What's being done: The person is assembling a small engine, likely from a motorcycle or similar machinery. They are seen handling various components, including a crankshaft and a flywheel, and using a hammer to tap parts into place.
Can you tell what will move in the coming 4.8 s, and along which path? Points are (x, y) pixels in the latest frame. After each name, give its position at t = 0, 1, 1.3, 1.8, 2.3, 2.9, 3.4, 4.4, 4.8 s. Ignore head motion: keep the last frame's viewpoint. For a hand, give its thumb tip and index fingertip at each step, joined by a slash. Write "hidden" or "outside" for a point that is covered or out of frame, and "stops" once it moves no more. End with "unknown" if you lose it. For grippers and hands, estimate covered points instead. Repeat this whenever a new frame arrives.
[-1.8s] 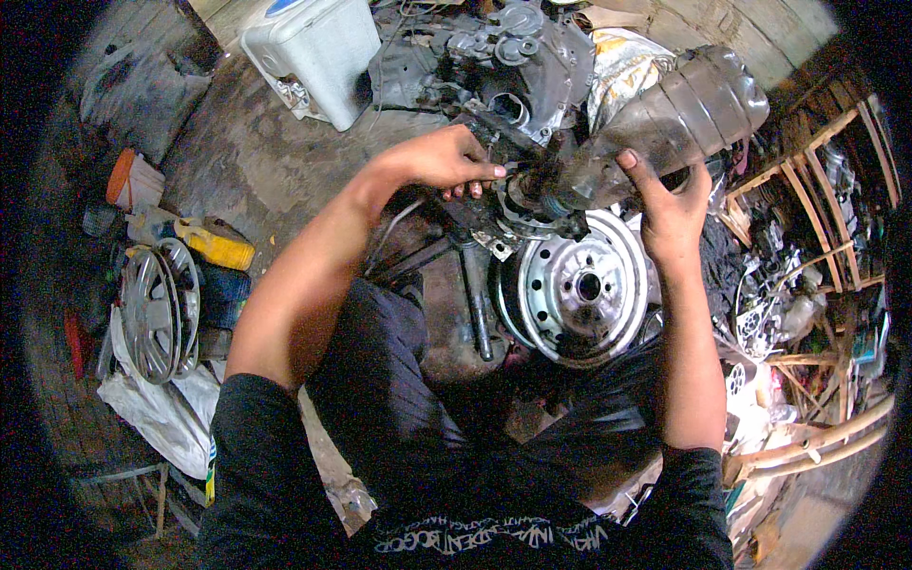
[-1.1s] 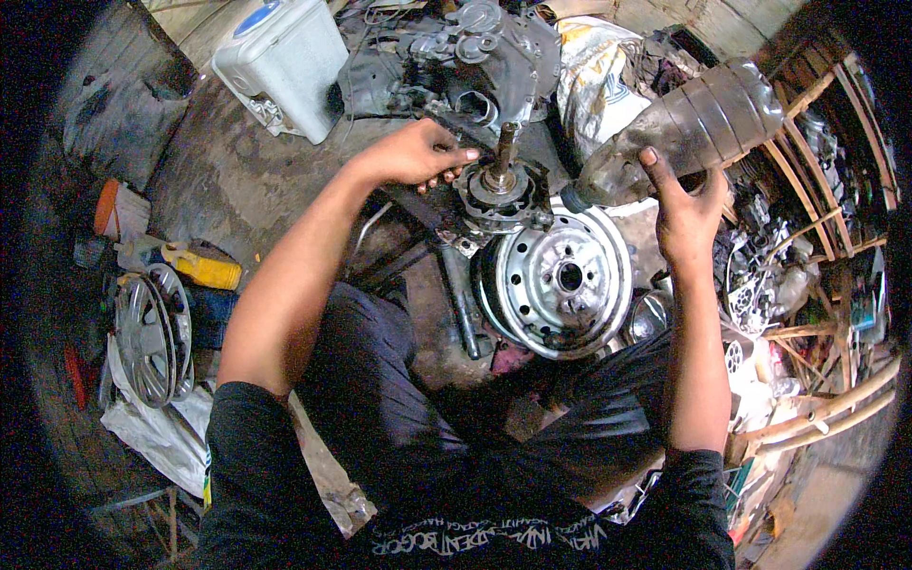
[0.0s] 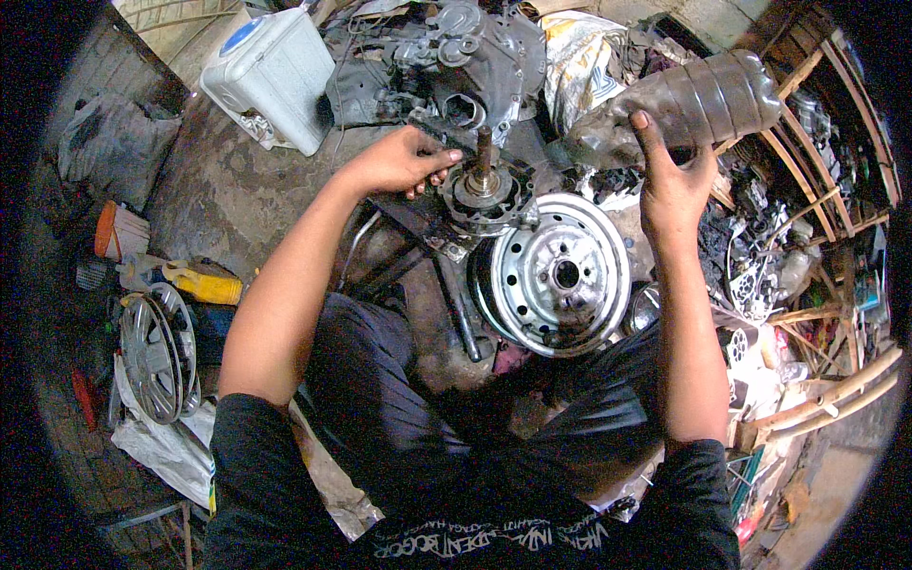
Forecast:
clear plastic bottle: (670, 111) (672, 113) (675, 128) (683, 248) (663, 280) (664, 270) (668, 273) hidden hidden
small scraper blade tool: hidden hidden hidden (577, 337) (577, 337) (577, 337) (577, 337) (601, 228) (580, 201)
crankshaft in crankcase half: (483, 185) (483, 186) (481, 186) (473, 182) (462, 180) (458, 180) (479, 187) (481, 180) (468, 181)
left hand: (464, 157)/(438, 179) (459, 158)/(440, 175) (460, 147)/(437, 171) (456, 138)/(452, 137) (464, 133)/(462, 139) (453, 133)/(452, 137) (470, 127)/(473, 106) (490, 152)/(483, 147) (478, 150)/(468, 146)
right hand: (634, 115)/(654, 107) (644, 104)/(664, 100) (676, 112)/(687, 111) (683, 221)/(667, 231) (643, 283)/(648, 278) (656, 266)/(678, 259) (578, 320)/(587, 307) (615, 258)/(601, 228) (580, 223)/(582, 195)

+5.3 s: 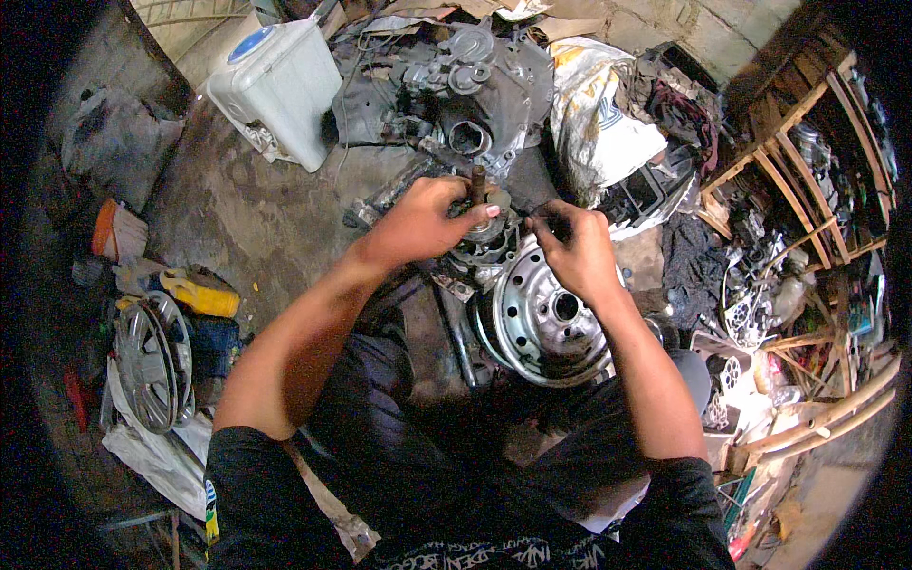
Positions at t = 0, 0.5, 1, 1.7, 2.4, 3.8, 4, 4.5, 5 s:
small scraper blade tool: (539, 221) (536, 222) (537, 234) (540, 233) (541, 269) (528, 268) (534, 261) (541, 245) (542, 245)
right hand: (539, 221)/(542, 215) (535, 226)/(535, 214) (535, 244)/(534, 229) (542, 245)/(538, 225) (538, 274)/(536, 262) (517, 273)/(523, 264) (525, 260)/(531, 254) (530, 243)/(537, 237) (532, 243)/(537, 239)

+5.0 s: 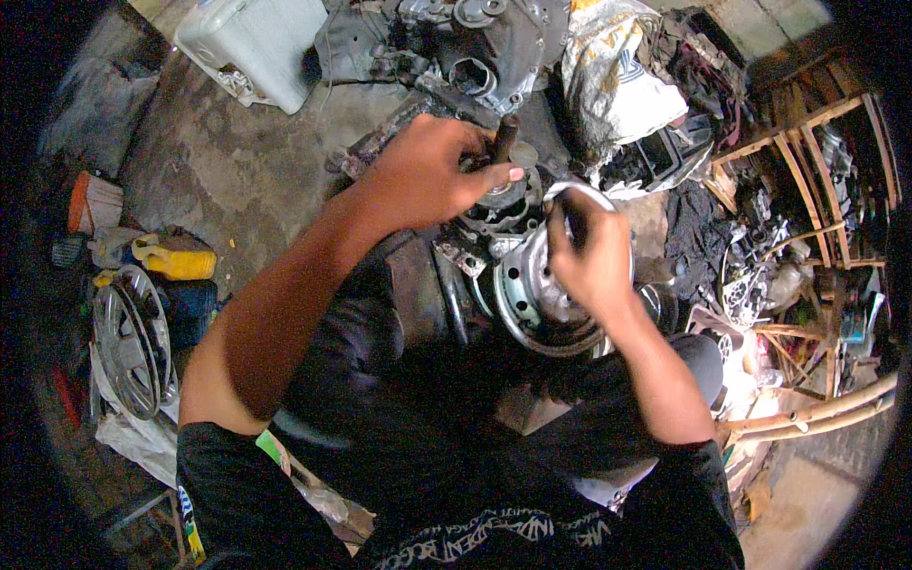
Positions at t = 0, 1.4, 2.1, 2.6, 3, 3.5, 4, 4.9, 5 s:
small scraper blade tool: (564, 214) (561, 192) (573, 192) (575, 189) (549, 220) (527, 239) (541, 237) (523, 241) (523, 238)
right hand: (553, 211)/(558, 206) (556, 193)/(562, 186) (564, 196)/(569, 188) (579, 203)/(584, 187) (547, 228)/(548, 210) (526, 248)/(529, 230) (561, 262)/(547, 224) (524, 247)/(534, 245) (526, 255)/(530, 238)

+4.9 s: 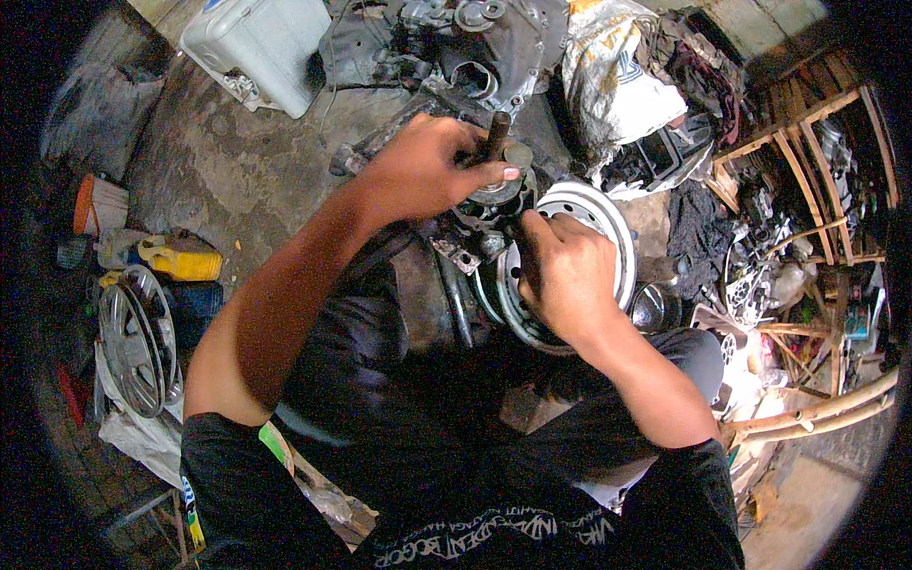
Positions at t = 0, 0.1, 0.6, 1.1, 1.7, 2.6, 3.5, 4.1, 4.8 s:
small scraper blade tool: (523, 235) (523, 233) (559, 205) (556, 229) (541, 241) (565, 205) (538, 223) (549, 220) (564, 210)
right hand: (524, 241)/(534, 239) (526, 249)/(530, 232) (550, 204)/(557, 212) (559, 247)/(555, 223) (545, 252)/(543, 228) (583, 243)/(578, 206) (530, 231)/(541, 225) (547, 220)/(554, 214) (557, 213)/(563, 203)

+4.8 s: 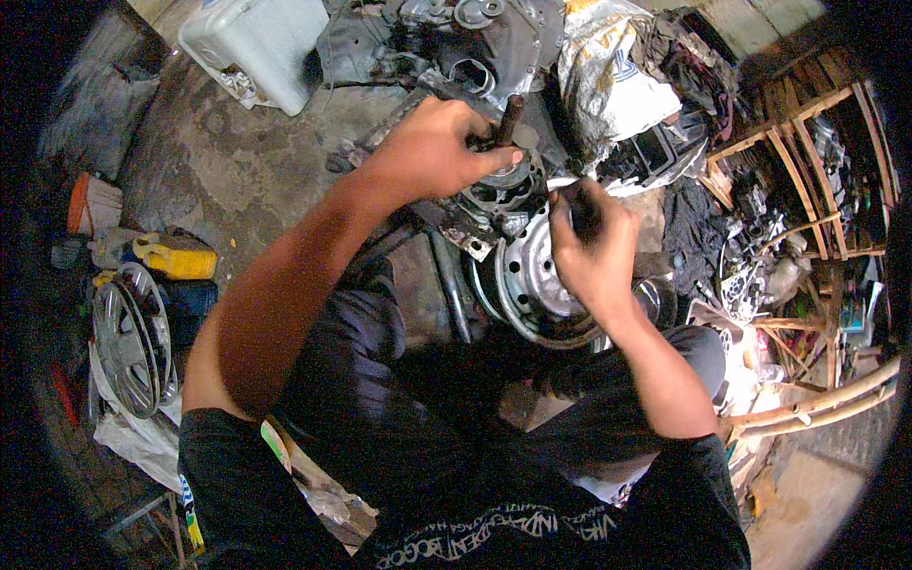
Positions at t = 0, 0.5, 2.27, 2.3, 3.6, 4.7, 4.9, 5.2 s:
small scraper blade tool: (566, 199) (564, 197) (567, 220) (564, 220) (560, 236) (557, 242) (552, 248) (564, 232)
left hand: (512, 166)/(482, 139) (515, 168)/(477, 139) (524, 192)/(506, 148) (523, 197)/(508, 151) (514, 198)/(503, 158) (514, 196)/(499, 162) stops
right hand: (558, 202)/(564, 193) (556, 205)/(562, 199) (566, 225)/(565, 213) (565, 226)/(563, 213) (551, 237)/(562, 233) (549, 247)/(555, 238) (548, 251)/(555, 245) (554, 239)/(561, 233)

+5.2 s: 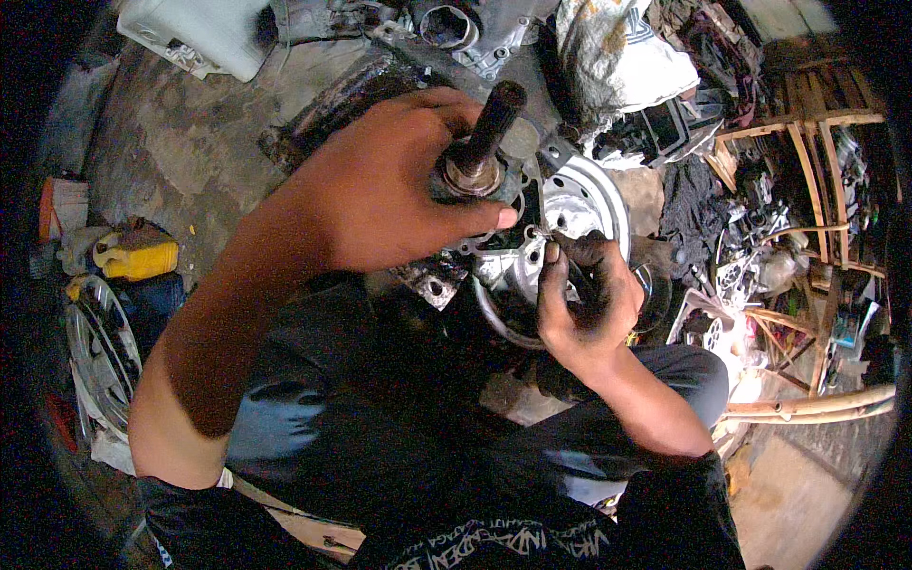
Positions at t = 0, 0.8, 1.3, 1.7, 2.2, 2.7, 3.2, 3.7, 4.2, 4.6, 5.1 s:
small scraper blade tool: (564, 255) (591, 238) (591, 240) (586, 235) (591, 227) (590, 229) (591, 201) (563, 214) (547, 254) (557, 229) (552, 249)
left hand: (499, 216)/(473, 162) (504, 219)/(477, 169) (503, 214)/(480, 156) (505, 218)/(489, 150) (502, 218)/(482, 152) (506, 212)/(488, 142) (505, 224)/(498, 155) (472, 257)/(539, 166) (472, 255)/(535, 167) (473, 245)/(520, 160) (472, 257)/(533, 164)
right hand: (551, 261)/(562, 257) (567, 228)/(585, 230) (569, 230)/(585, 235) (568, 232)/(582, 235) (566, 236)/(584, 228) (572, 224)/(588, 229) (578, 199)/(585, 182) (559, 218)/(570, 202) (553, 268)/(555, 256) (558, 244)/(560, 226) (555, 262)/(557, 245)

